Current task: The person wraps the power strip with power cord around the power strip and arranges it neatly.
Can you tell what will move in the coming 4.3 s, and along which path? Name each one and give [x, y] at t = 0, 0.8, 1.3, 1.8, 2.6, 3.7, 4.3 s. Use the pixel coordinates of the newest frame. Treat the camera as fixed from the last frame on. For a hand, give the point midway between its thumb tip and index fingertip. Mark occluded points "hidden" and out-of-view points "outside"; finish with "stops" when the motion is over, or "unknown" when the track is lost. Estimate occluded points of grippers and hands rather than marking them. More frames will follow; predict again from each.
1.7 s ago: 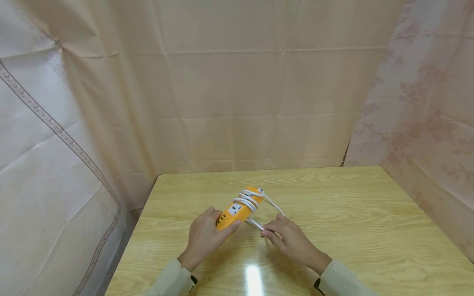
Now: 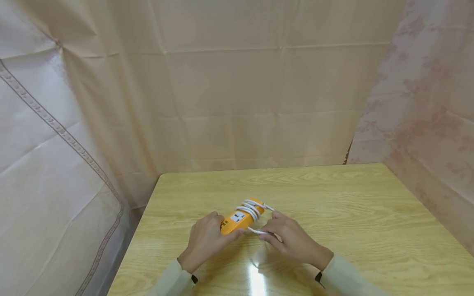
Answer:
orange power strip with white cord: [242, 216] [243, 236] [239, 235] [242, 251] [247, 260] [251, 266] [256, 255]
left hand: [234, 231] [232, 249] [228, 248] [229, 259] [234, 266] [239, 271] [247, 262]
right hand: [260, 238] [261, 243] [260, 241] [261, 248] [262, 244] [261, 244] [256, 243]

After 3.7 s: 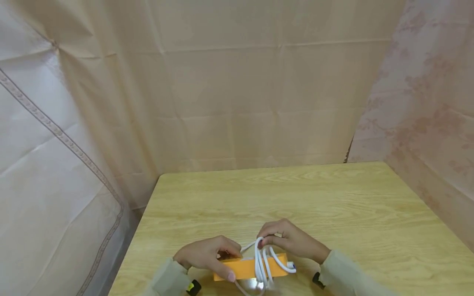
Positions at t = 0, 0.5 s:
orange power strip with white cord: [250, 267] [255, 256]
left hand: [239, 272] [246, 263]

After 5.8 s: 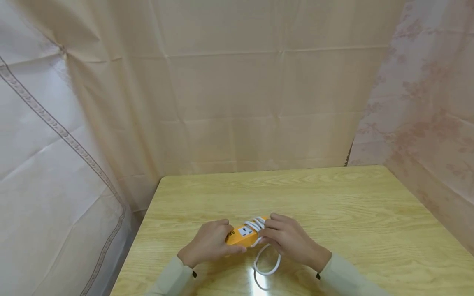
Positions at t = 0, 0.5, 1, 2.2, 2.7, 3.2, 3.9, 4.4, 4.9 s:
orange power strip with white cord: [248, 233] [247, 234] [249, 243] [251, 249] [251, 212] [247, 190] [248, 188] [248, 187] [242, 188]
left hand: [239, 246] [235, 247] [238, 252] [241, 252] [244, 221] [243, 201] [243, 194] [244, 196] [238, 195]
right hand: [259, 239] [262, 236] [257, 238] [257, 225] [262, 199] [266, 192] [264, 190] [263, 191] [258, 192]

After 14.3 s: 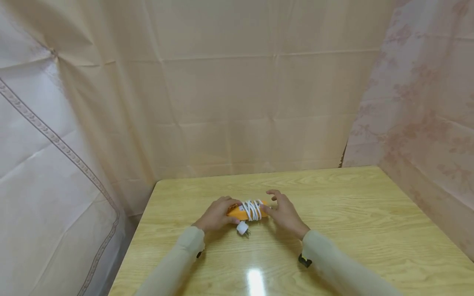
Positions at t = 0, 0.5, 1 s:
right hand: [264, 200] [259, 209] unknown

